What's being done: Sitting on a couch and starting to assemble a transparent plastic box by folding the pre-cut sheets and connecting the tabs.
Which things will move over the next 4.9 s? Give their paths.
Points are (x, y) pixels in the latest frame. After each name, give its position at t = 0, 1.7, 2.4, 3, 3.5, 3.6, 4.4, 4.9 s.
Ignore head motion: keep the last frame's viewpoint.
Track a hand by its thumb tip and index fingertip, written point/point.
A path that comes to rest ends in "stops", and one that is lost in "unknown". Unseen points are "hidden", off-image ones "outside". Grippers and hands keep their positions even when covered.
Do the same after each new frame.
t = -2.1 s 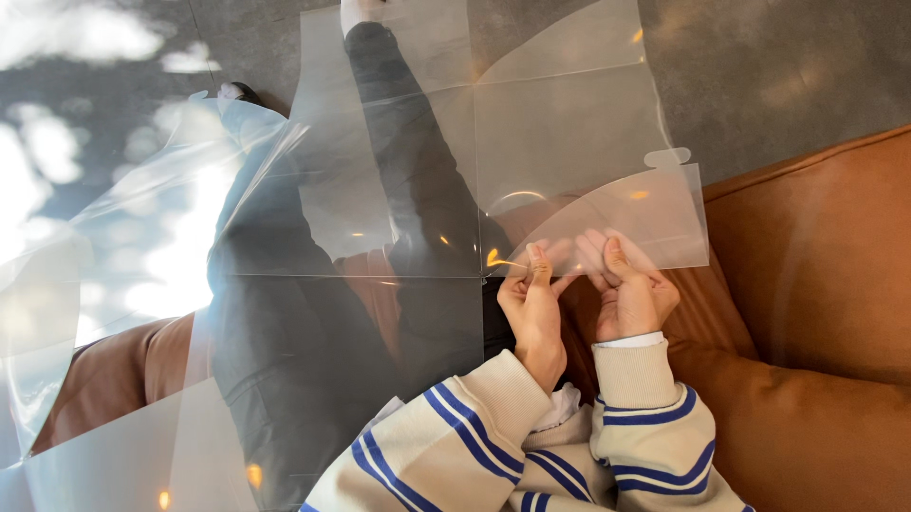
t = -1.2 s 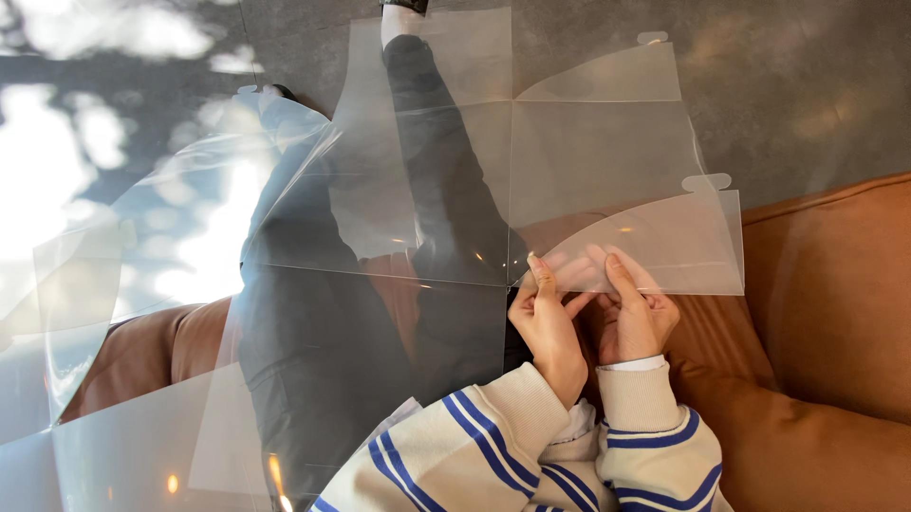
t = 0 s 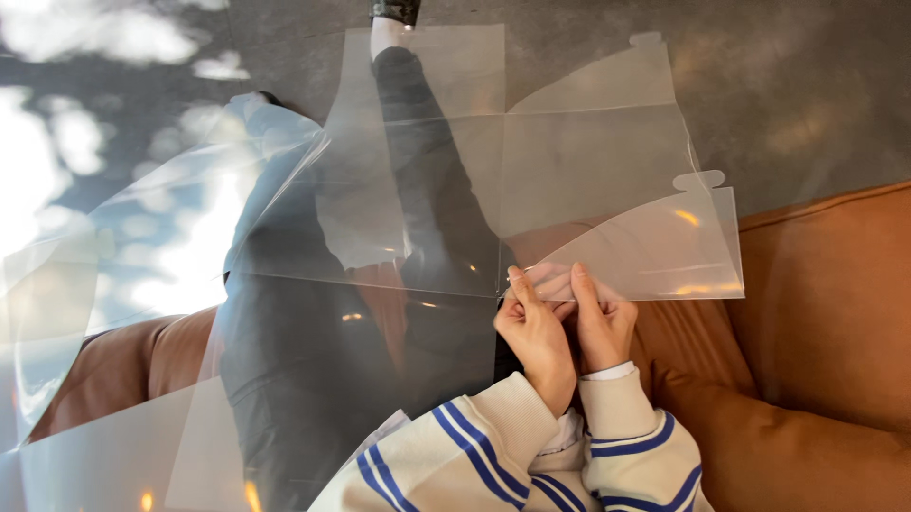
transparent pre-cut plastic box sheet: (410, 220) (420, 232) (389, 236) (327, 289) (285, 347) (302, 340) (332, 307) (326, 345)
left hand: (515, 276)/(549, 285) (576, 453)/(588, 423) (298, 504)/(298, 439) outside (362, 490)/(353, 458) outside/(359, 492) (255, 482)/(278, 436) outside/(272, 494)
right hand: (582, 277)/(565, 310) (707, 272)/(684, 241) (737, 248)/(682, 233) (527, 453)/(499, 409) (542, 377)/(497, 368) (614, 291)/(573, 285) (566, 348)/(563, 324) (553, 414)/(499, 416)

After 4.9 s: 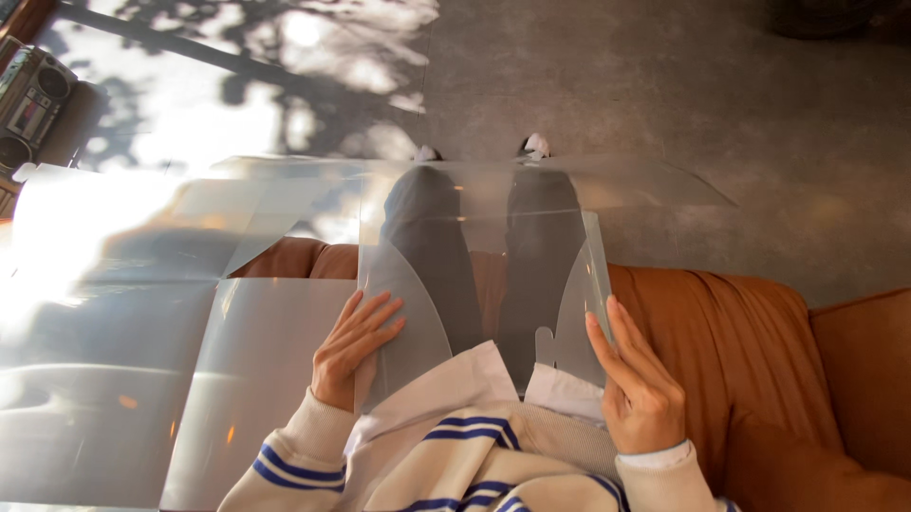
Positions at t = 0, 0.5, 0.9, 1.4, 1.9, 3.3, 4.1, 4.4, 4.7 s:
transparent pre-cut plastic box sheet: (481, 235) (482, 293) (487, 287) (503, 271) (499, 267) (491, 252) (489, 251) (488, 242) (488, 251)
left hand: (381, 345)/(404, 332) (337, 351)/(353, 319) (390, 387)/(362, 318) (401, 385)/(391, 322) (397, 383)/(379, 315) (569, 413)/(566, 410) (560, 416)/(557, 369) (590, 433)/(601, 386) (590, 457)/(604, 379)
right hand: (632, 361)/(592, 326) (633, 397)/(600, 379) (600, 406)/(567, 378) (721, 265)/(681, 235) (566, 309)/(549, 254) (616, 258)/(603, 254) (577, 266)/(573, 257) (570, 260)/(572, 252) (580, 252)/(571, 251)

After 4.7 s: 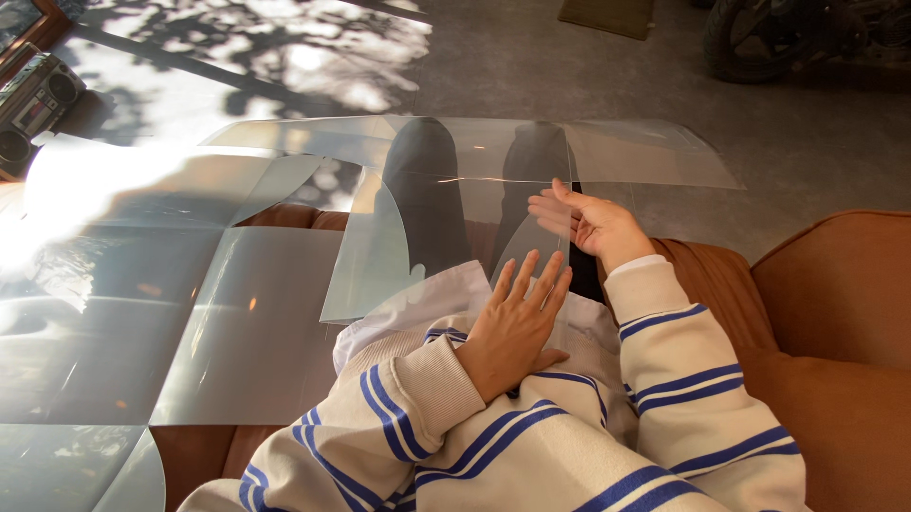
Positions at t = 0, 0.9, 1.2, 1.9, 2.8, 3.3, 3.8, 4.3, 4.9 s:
left hand: (564, 362)/(572, 279) (567, 366)/(568, 279) (566, 365)/(564, 279) (563, 365)/(561, 279) (558, 353)/(566, 277) (558, 328)/(566, 265) (559, 312)/(562, 274) (554, 312)/(551, 277) (541, 310)/(545, 275)
right hand: (550, 188)/(543, 197) (554, 199)/(550, 202) (546, 217)/(547, 211) (545, 230)/(549, 227) (554, 249)/(556, 245) (557, 245)/(551, 252) (564, 251)/(557, 271) (556, 262)/(553, 281) (543, 274)/(528, 300)

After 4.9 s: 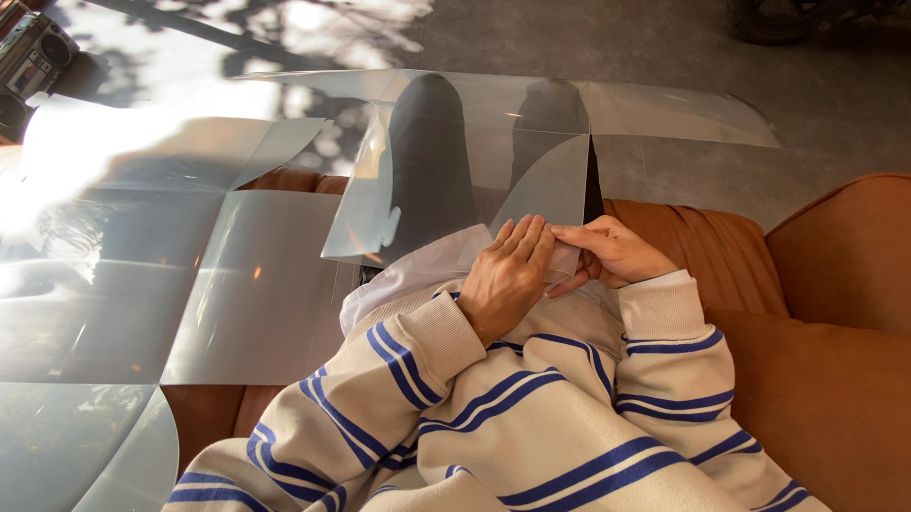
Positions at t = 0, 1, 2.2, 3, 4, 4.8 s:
left hand: (550, 272)/(555, 236) (547, 240)/(553, 225) (235, 213)/(260, 194) (408, 175)/(384, 195) (416, 153)/(388, 182) (497, 194)/(484, 154)
right hand: (554, 234)/(538, 262) (539, 235)/(553, 230) (578, 218)/(575, 200) (583, 210)/(585, 216) (589, 191)/(617, 171) (559, 192)/(583, 164)

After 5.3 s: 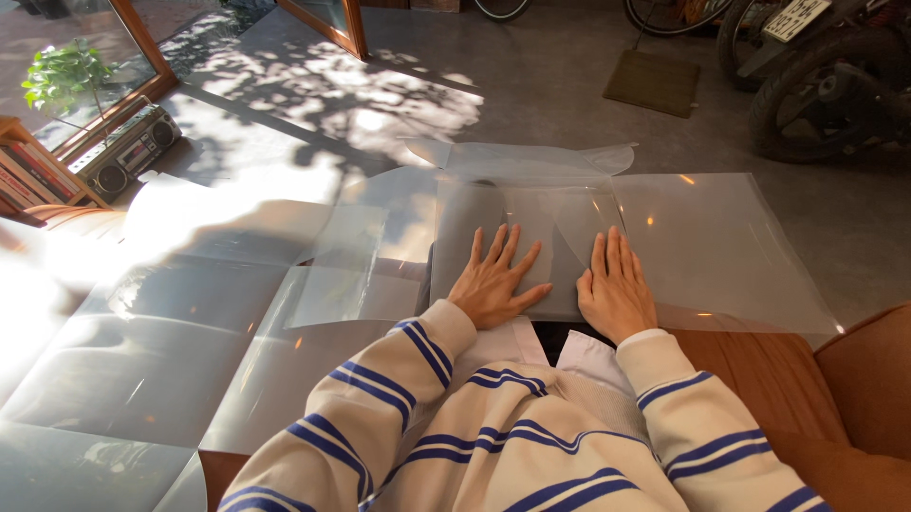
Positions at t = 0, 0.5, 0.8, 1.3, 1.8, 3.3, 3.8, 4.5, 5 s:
transparent pre-cut plastic box sheet: (530, 242) (528, 238) (530, 240) (527, 224) (533, 222) (526, 211) (525, 223) (525, 213) (526, 223)
left hand: (552, 298)/(540, 252) (532, 324)/(571, 272) (534, 327)/(567, 269) (544, 293)/(558, 268) (537, 281)/(547, 257) (576, 291)/(589, 270) (571, 290)/(582, 266) (574, 280)/(584, 265) (527, 280)/(538, 264)
right hand: (588, 281)/(600, 247) (593, 274)/(596, 241) (546, 324)/(565, 261) (581, 297)/(576, 250) (575, 281)/(567, 266) (592, 284)/(589, 271) (601, 281)/(595, 270) (612, 285)/(599, 274) (621, 290)/(604, 280)

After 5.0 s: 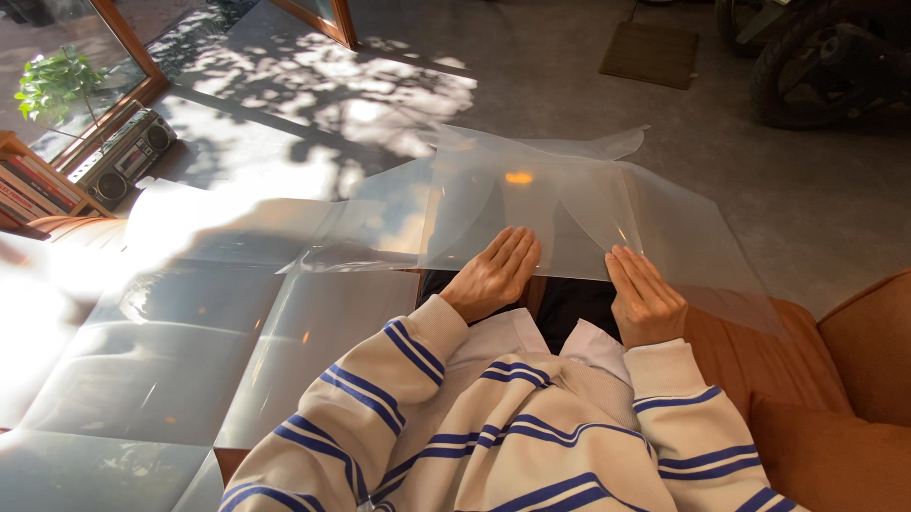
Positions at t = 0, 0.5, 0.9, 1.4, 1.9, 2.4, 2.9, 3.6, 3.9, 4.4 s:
transparent pre-cut plastic box sheet: (527, 210) (533, 206) (564, 195) (577, 206) (562, 209) (556, 208) (568, 211) (543, 237) stops
left hand: (530, 269)/(541, 251) (432, 267)/(447, 250) (532, 275)/(542, 242) (518, 242)/(530, 228) (508, 239)/(514, 232) (482, 254)/(493, 236) (461, 251)/(473, 231) (468, 346)/(472, 307) (503, 324)/(473, 291) (538, 240)/(505, 201)
right hand: (626, 273)/(608, 264) (645, 276)/(626, 261) (653, 277)/(630, 264) (666, 275)/(639, 265) (673, 270)/(651, 261) (627, 282)/(620, 273) (627, 294)/(613, 262) (610, 319)/(632, 277) (604, 239)/(617, 219) (580, 248)/(614, 218)

